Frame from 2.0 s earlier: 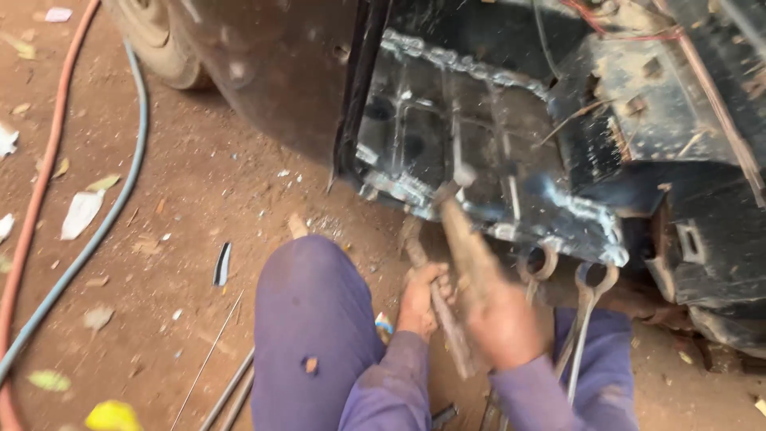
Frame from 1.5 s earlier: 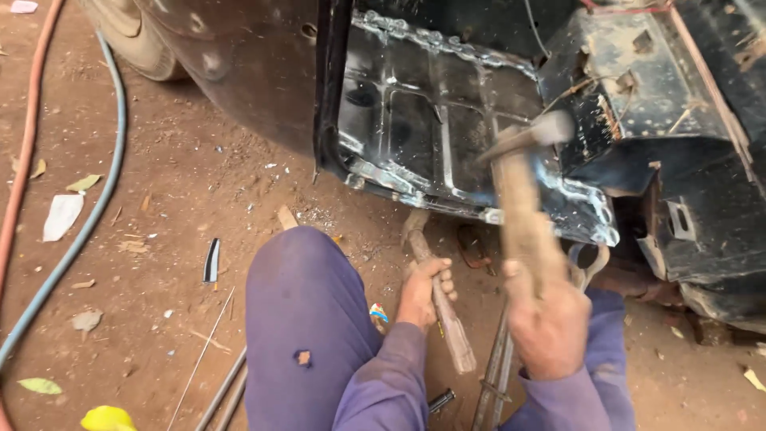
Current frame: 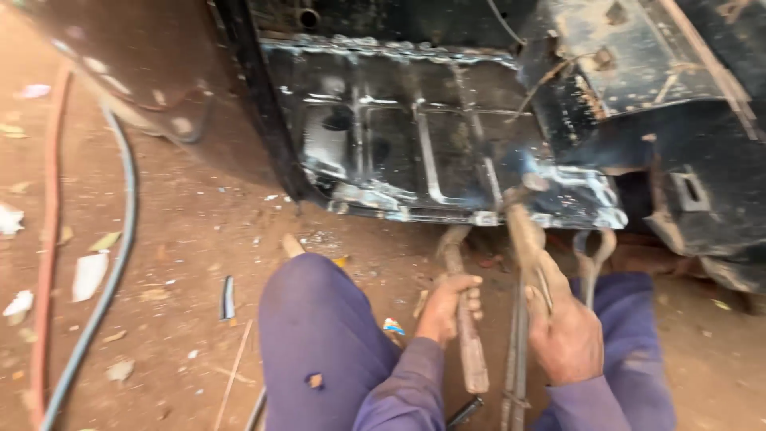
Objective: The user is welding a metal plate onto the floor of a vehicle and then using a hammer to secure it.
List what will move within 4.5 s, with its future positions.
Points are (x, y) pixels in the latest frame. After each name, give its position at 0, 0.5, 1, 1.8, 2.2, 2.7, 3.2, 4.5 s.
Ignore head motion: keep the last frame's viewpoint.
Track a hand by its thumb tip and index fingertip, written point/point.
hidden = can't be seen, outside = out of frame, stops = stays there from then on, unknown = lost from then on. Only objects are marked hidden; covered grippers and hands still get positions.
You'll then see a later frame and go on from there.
small hammer with light wooden handle: (528, 249) (667, 357) (644, 327) (456, 142) (458, 112) (459, 98) (464, 130) hidden
hammer with rough dark wooden handle: (463, 305) (427, 324) (425, 319) (415, 302) (418, 301) (421, 301) (421, 305) (443, 298)
left hand: (474, 278)/(469, 281) (430, 298)/(429, 301) (426, 294)/(428, 295) (419, 281)/(423, 283) (428, 281)/(433, 283) (429, 281)/(431, 287) (430, 287)/(433, 290) (450, 274)/(447, 279)
right hand: (530, 289)/(545, 250) (665, 397)/(658, 367) (645, 382)/(636, 357) (476, 157)/(475, 146) (480, 150)/(479, 126) (479, 150)/(475, 125) (503, 159)/(488, 142) unknown

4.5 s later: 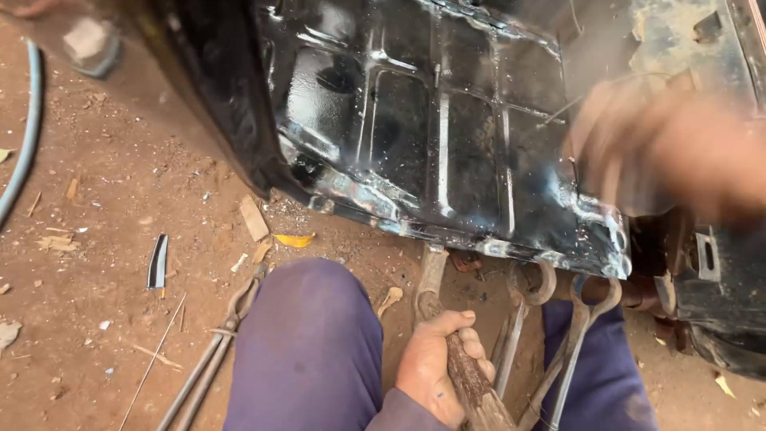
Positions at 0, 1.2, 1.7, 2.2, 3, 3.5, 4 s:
small hammer with light wooden handle: hidden hidden hidden (568, 250) (543, 193) (528, 198) (512, 204)
hammer with rough dark wooden handle: (455, 344) (453, 335) (460, 338) (457, 345) (445, 332) (444, 326) (447, 326)
left hand: (468, 317)/(463, 321) (472, 317)/(468, 323) (479, 320)/(476, 324) (472, 327)/(472, 331) (461, 312)/(458, 318) (458, 302)/(460, 304) (460, 302)/(462, 305)

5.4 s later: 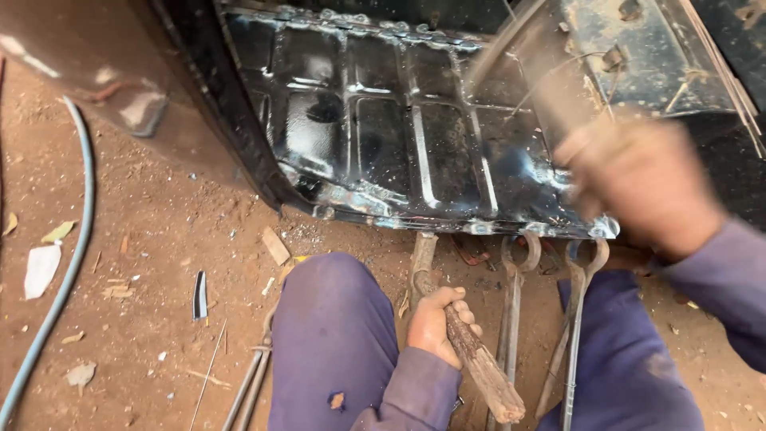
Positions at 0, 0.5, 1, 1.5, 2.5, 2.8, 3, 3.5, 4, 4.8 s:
small hammer with light wooden handle: (553, 90) (526, 195) (615, 113) (593, 113) (684, 69) (636, 87) (591, 215) (672, 107) (655, 148) (646, 231)
hammer with rough dark wooden handle: (457, 326) (466, 324) (484, 328) (485, 330) (494, 334) (490, 335) (482, 337) stops
left hand: (455, 292)/(455, 292) (471, 289)/(467, 293) (490, 296)/(486, 297) (494, 297)/(492, 299) (503, 304)/(500, 306) (497, 304)/(494, 307) (491, 304)/(489, 308) (492, 308)/(492, 310) (494, 309)/(493, 312) (488, 309)/(485, 313)
right hand: (565, 160)/(563, 163) (539, 203)/(536, 184) (644, 137)/(621, 103) (591, 186)/(581, 165) (697, 81)/(678, 82) (663, 130)/(647, 115) (617, 222)/(604, 208) (701, 160)/(678, 141) (688, 140)/(679, 101) (680, 234)/(668, 211)

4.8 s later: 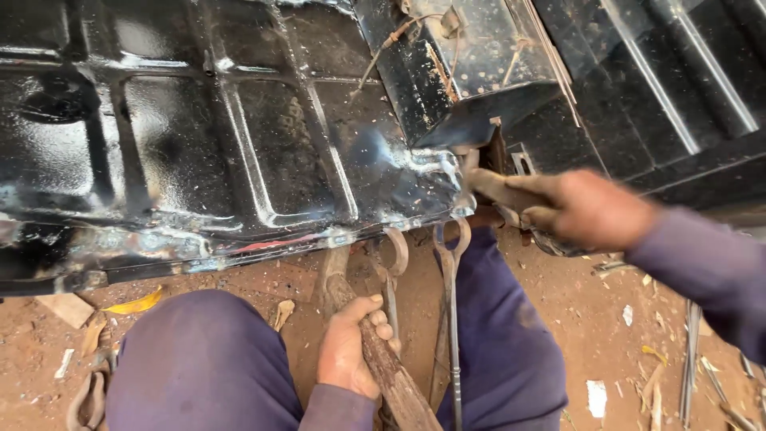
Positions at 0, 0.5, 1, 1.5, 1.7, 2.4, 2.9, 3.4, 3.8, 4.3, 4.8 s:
small hammer with light wooden handle: (509, 192) (514, 196) (513, 197) (515, 199) (558, 154) (486, 188) (489, 156) (467, 199) (449, 203) (485, 166) (571, 263)
hammer with rough dark wooden handle: (371, 339) (373, 337) (376, 336) (375, 336) (377, 339) (378, 333) (376, 332) (357, 327) (357, 333) (368, 326) (356, 319)
left hand: (371, 301)/(368, 307) (372, 303)/(373, 309) (374, 301)/(375, 308) (376, 303)/(378, 308) (380, 303)/(383, 306) (383, 299)/(382, 304) (380, 296)/(380, 301) (357, 296)/(359, 299) (360, 300)/(358, 302) (370, 291)/(372, 292) (352, 288)/(351, 293)
right hand: (538, 192)/(526, 168) (534, 223)/(518, 182) (531, 241)/(521, 200) (561, 223)/(548, 196) (591, 186)/(580, 153) (542, 136)/(530, 107) (520, 176)/(510, 164) (510, 196)/(515, 140) (496, 148)/(489, 141) (495, 189)/(485, 164) (513, 311)/(513, 261)

